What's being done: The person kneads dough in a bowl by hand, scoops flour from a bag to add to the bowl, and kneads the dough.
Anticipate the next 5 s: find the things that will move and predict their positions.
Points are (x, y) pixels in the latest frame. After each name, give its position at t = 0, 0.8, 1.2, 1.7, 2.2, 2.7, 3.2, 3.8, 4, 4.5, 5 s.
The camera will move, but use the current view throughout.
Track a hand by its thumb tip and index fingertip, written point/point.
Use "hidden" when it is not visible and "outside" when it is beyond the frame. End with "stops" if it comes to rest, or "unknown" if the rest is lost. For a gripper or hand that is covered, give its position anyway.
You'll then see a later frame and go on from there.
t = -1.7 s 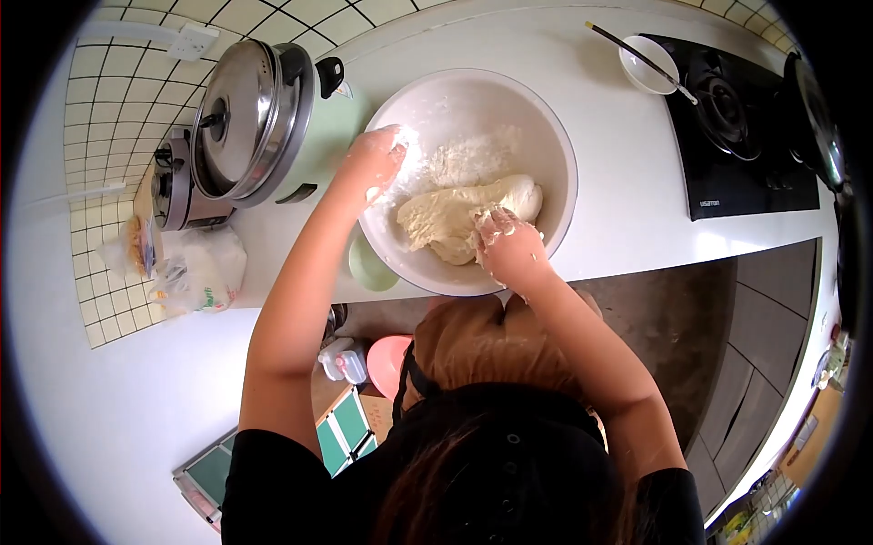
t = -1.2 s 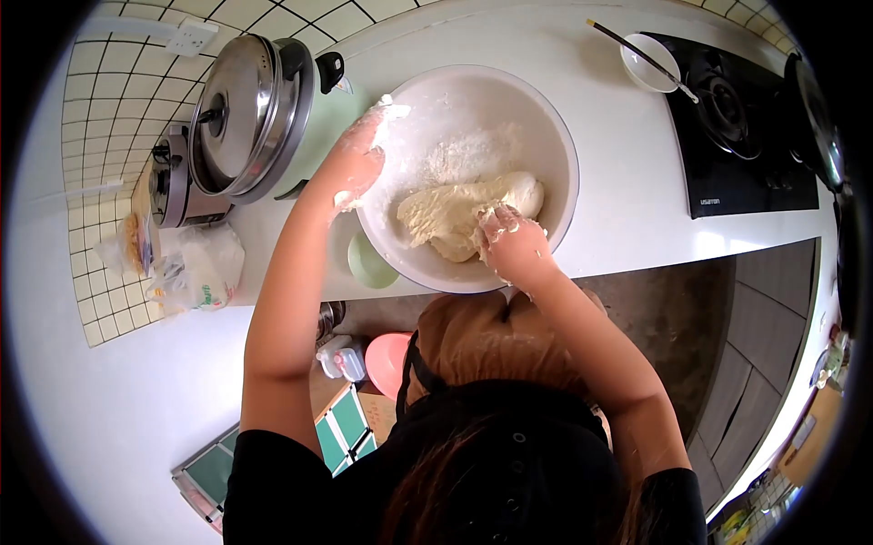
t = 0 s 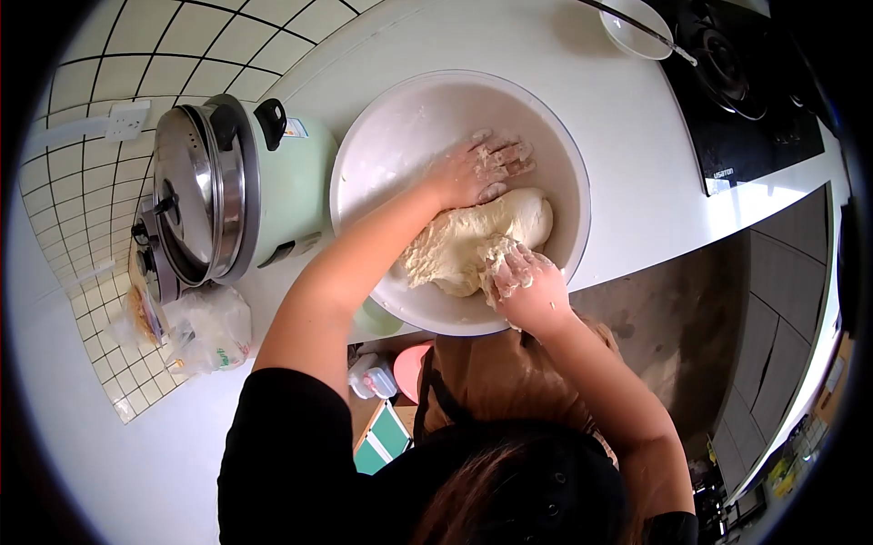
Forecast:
lump of pale dough: (475, 238) (479, 239) (474, 245) (466, 246) (464, 248) (461, 254) (458, 248) (439, 191) (437, 187) (454, 233) (477, 236)
left hand: (500, 189)/(522, 162) (499, 195)/(525, 172) (400, 239)/(413, 204) (409, 225)/(432, 204) (397, 216)/(394, 197) (417, 267)/(407, 224) (443, 262)/(426, 242) (401, 161)/(397, 154) (397, 156)/(394, 149) (376, 205)/(407, 194) (455, 226)/(443, 216)
right hand: (496, 273)/(494, 256) (500, 272)/(500, 257) (503, 264)/(503, 250) (503, 261)/(503, 247) (504, 261)/(502, 242) (505, 270)/(500, 253) (483, 299)/(479, 251) (423, 168)/(419, 139) (419, 159)/(413, 132) (489, 280)/(481, 250) (508, 292)/(504, 275)

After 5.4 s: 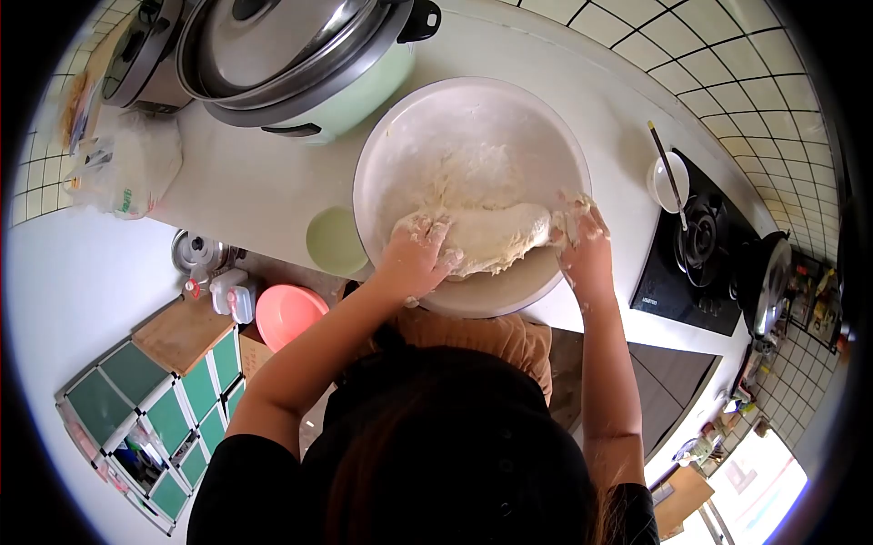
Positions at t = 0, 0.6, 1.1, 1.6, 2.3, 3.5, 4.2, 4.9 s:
lump of pale dough: (480, 237) (475, 232) (480, 210) (462, 197) (476, 192) (467, 178) stops
left hand: (456, 254)/(448, 217) (430, 249)/(430, 201) (446, 208)/(434, 212) (433, 192)/(429, 169) (464, 165)/(466, 154) (445, 259)/(424, 204) (433, 231)/(423, 228) (451, 215)/(442, 199)
right hand: (556, 227)/(558, 201) (523, 249)/(516, 198) (505, 213)/(511, 223) (476, 193)/(483, 182) (529, 227)/(530, 217) (464, 176)/(467, 173) (478, 232)/(474, 237) (483, 219)/(478, 224)

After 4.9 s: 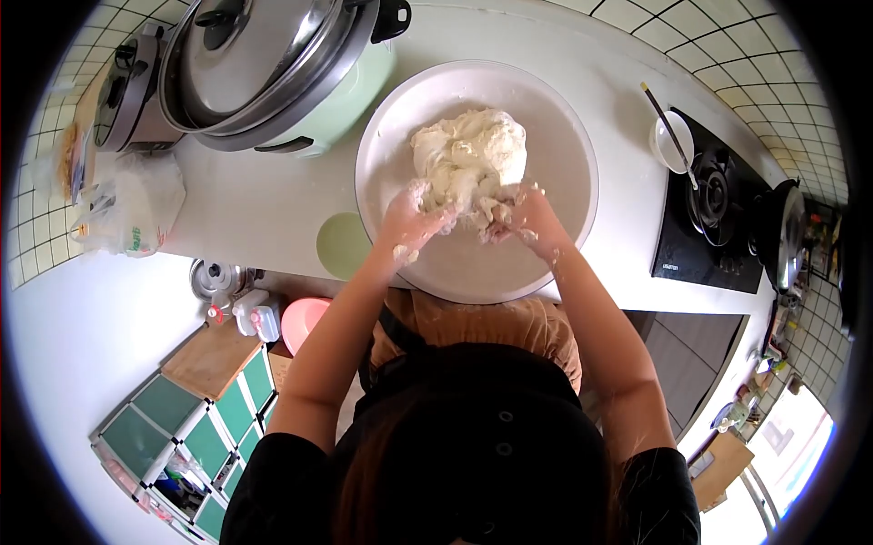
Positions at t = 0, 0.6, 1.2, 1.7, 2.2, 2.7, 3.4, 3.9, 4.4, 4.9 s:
lump of pale dough: (469, 161) (481, 144) (477, 134) stops
handful of white flour: hidden hidden hidden hidden hidden hidden hidden (129, 217) (126, 240) (450, 157)
left hand: (454, 206)/(444, 191) (452, 130)/(450, 128) (432, 165)/(421, 160) (379, 197)/(378, 208) (217, 275)/(234, 281) (136, 321)/(143, 305) (133, 335)/(140, 344) (126, 323)/(127, 327) (132, 285)/(139, 304) (186, 248)/(185, 271)
right hand: (487, 205)/(483, 211) (469, 128)/(473, 135) (521, 201)/(511, 175) (607, 166)/(623, 160) (351, 219)/(378, 202) (115, 267)/(117, 265) (152, 212)/(154, 208) (111, 220)/(115, 224) (102, 243)/(104, 254) (433, 143)/(445, 131)

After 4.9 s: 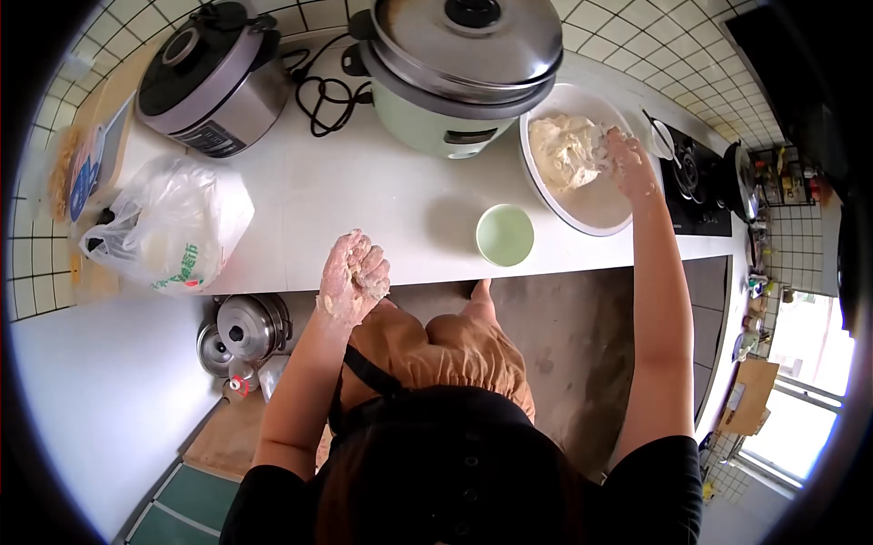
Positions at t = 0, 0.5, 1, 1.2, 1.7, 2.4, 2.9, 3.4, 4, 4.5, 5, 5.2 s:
handful of white flour: (602, 150) (607, 133) (595, 154) (595, 154) hidden hidden hidden hidden hidden hidden hidden hidden
left hand: (357, 232)/(350, 264) (496, 206)/(493, 233) (570, 202)/(571, 192) (569, 185)/(565, 172) (594, 160)/(585, 126) (595, 101)/(581, 101) (597, 132)/(606, 134) (574, 117)/(590, 119) (614, 117)/(621, 129) (562, 127)/(566, 147) (562, 128)/(557, 124) (557, 130)/(550, 124)
right hand: (606, 138)/(598, 134) (631, 139)/(616, 120) (645, 117)/(627, 94) (639, 138)/(625, 118) (602, 140)/(602, 124) (618, 125)/(606, 119) (590, 151)/(577, 143) (609, 161)/(588, 146) (586, 132)/(580, 120) (595, 145)/(595, 126) (574, 168)/(571, 149) (564, 168)/(561, 150)

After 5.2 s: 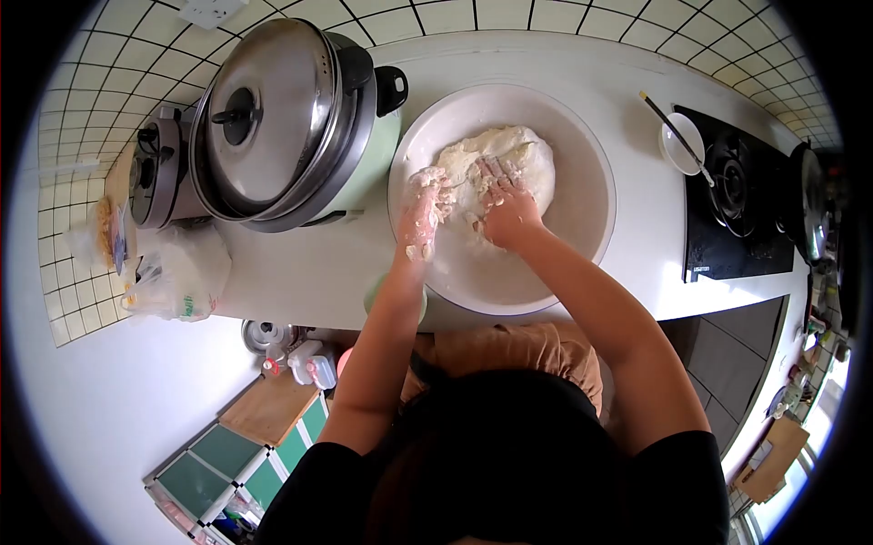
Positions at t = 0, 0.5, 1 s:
left hand: (431, 184)/(436, 170) (514, 181)/(507, 148) (510, 184)/(505, 144)
right hand: (478, 217)/(487, 187) (516, 163)/(521, 129) (500, 165)/(504, 131)

